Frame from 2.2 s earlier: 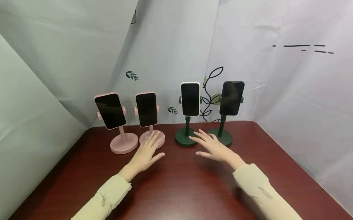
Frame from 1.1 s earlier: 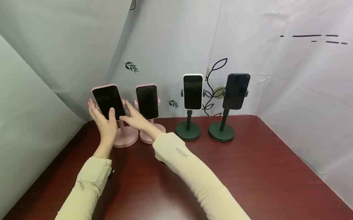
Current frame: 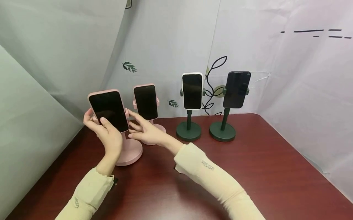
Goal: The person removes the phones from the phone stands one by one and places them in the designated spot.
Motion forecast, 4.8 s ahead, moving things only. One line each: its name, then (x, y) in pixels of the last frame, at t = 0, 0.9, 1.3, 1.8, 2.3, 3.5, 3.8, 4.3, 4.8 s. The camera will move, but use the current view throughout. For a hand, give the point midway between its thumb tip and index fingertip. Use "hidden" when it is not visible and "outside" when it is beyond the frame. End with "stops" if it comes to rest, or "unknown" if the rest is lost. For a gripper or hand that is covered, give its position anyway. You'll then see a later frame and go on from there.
pink phone stand: (124, 141) (174, 142) (187, 145) (189, 144) (188, 144) (189, 143) (188, 143) stops
phone in pink case: (109, 112) (164, 112) (185, 112) (191, 117) (189, 119) stops
left hand: (90, 113) (150, 109) (169, 113) (177, 119) (175, 121) (172, 122) (172, 124) (170, 126) (170, 126)
right hand: (123, 124) (177, 115) (197, 117) (201, 119) (200, 122) (171, 103) (169, 102) (171, 105) (175, 106)

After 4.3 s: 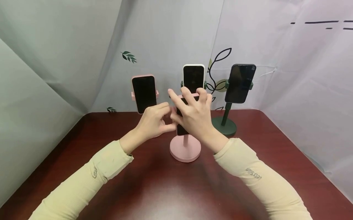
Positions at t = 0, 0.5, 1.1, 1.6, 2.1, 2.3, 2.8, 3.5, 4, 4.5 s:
pink phone stand: (186, 139) (184, 140) (185, 142) (185, 142) (186, 143) (185, 143) (186, 128) (185, 135) stops
phone in pink case: (188, 114) (189, 114) (189, 117) (190, 117) (189, 119) (187, 120) (202, 117) (217, 130) (216, 152) (213, 155)
left hand: (168, 120) (169, 120) (168, 121) (170, 121) (171, 120) (171, 120) (179, 115) (190, 114) stops
right hand: (169, 98) (174, 100) (175, 104) (176, 104) (178, 103) (182, 100) (211, 93) (217, 108) (203, 134) (199, 139)

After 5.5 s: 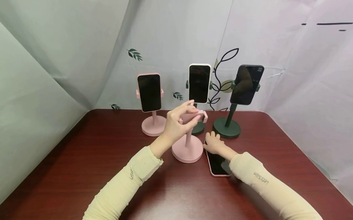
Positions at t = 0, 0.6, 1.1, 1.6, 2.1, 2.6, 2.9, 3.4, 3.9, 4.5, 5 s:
pink phone stand: (189, 135) (189, 134) (189, 135) (182, 136) (140, 132) (118, 122) stops
left hand: (196, 114) (187, 112) (189, 123) (180, 123) (134, 114) (110, 107) (109, 103) (114, 108) (116, 111) (140, 105) (134, 93)
right hand: (204, 144) (204, 137) (194, 141) (191, 151) (194, 151) (194, 150) (195, 150) (194, 150) (191, 147) (169, 117) (157, 91)

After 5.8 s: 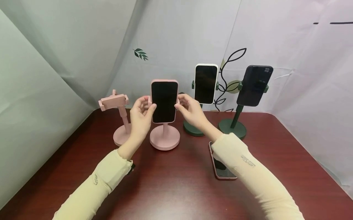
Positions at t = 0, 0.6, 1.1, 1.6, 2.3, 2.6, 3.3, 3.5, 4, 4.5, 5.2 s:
pink phone stand: (165, 127) (185, 148) (187, 150) (187, 151) (187, 151) (187, 151) (186, 152) (187, 152) (187, 151) (187, 149) (188, 143)
phone in pink case: (164, 101) (186, 121) (189, 126) (189, 126) (191, 126) (193, 125) (192, 128) (192, 129) (192, 131) (189, 132) (209, 145)
left hand: (150, 100) (169, 122) (172, 128) (175, 128) (171, 128) (170, 130) (170, 131) (171, 131) (171, 130) (174, 131) (187, 120)
right hand: (172, 102) (195, 123) (198, 127) (180, 109) (173, 108) (176, 108) (180, 115) (179, 117) (184, 121) (185, 119) (215, 117)

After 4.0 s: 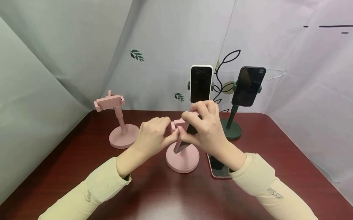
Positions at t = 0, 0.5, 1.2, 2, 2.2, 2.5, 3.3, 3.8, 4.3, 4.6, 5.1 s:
pink phone stand: (183, 151) (183, 149) (184, 142) stops
phone in pink case: (188, 130) (185, 131) (205, 143) (231, 142) (237, 144) (240, 148) (239, 153) (240, 159) stops
left hand: (167, 130) (170, 130) (183, 119) (192, 122) stops
right hand: (180, 121) (181, 118) (210, 115) (233, 118) (227, 122) (226, 131) (224, 135) (224, 145) (224, 148) (224, 148) (222, 143)

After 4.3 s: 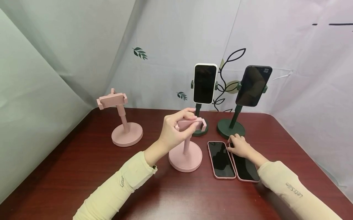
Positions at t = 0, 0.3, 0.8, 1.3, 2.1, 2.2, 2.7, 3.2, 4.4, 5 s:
pink phone stand: (187, 142) (187, 143) (187, 142) (187, 142) (185, 140) (183, 136) (165, 119) (161, 113) stops
left hand: (195, 121) (195, 119) (195, 122) (186, 120) (185, 124) (181, 120) (164, 103) (159, 98) (176, 114) (190, 87)
right hand: (227, 148) (227, 148) (225, 144) (208, 142) (200, 152) (200, 152) (201, 153) (201, 153) (207, 123) (220, 84)

